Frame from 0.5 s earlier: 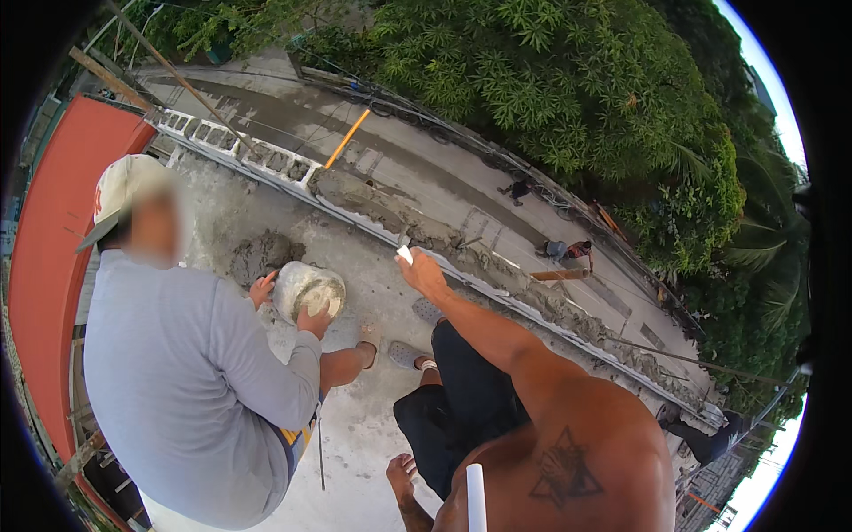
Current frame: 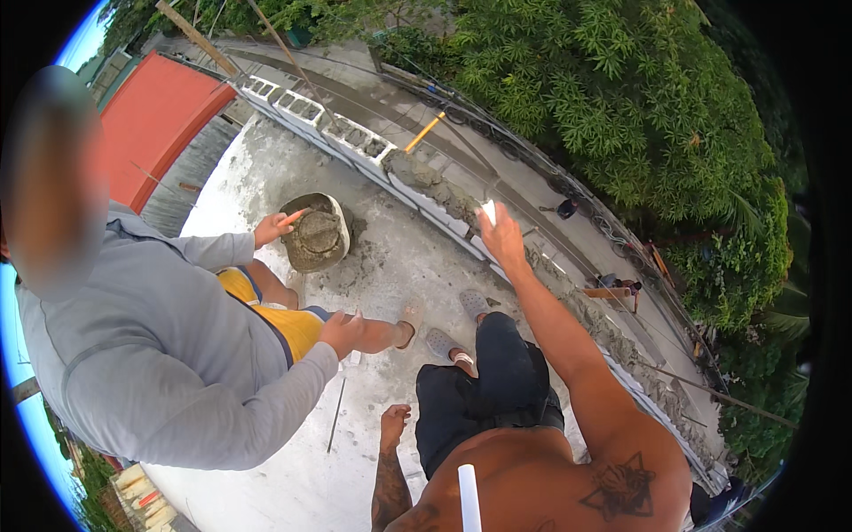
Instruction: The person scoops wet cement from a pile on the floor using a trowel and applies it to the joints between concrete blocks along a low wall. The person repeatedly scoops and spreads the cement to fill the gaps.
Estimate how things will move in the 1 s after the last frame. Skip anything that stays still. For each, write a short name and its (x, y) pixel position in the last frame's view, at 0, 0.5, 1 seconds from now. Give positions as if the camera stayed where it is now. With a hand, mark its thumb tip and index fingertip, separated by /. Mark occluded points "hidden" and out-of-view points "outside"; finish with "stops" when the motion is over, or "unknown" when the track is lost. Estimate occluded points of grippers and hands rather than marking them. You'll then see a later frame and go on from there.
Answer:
trowel with white handle: (489, 206) (505, 265) (460, 231)
left hand: (403, 408)/(408, 408) (386, 335)/(391, 343) (380, 316)/(378, 319)
right hand: (479, 212)/(492, 213) (506, 279)/(516, 280) (465, 255)/(474, 263)

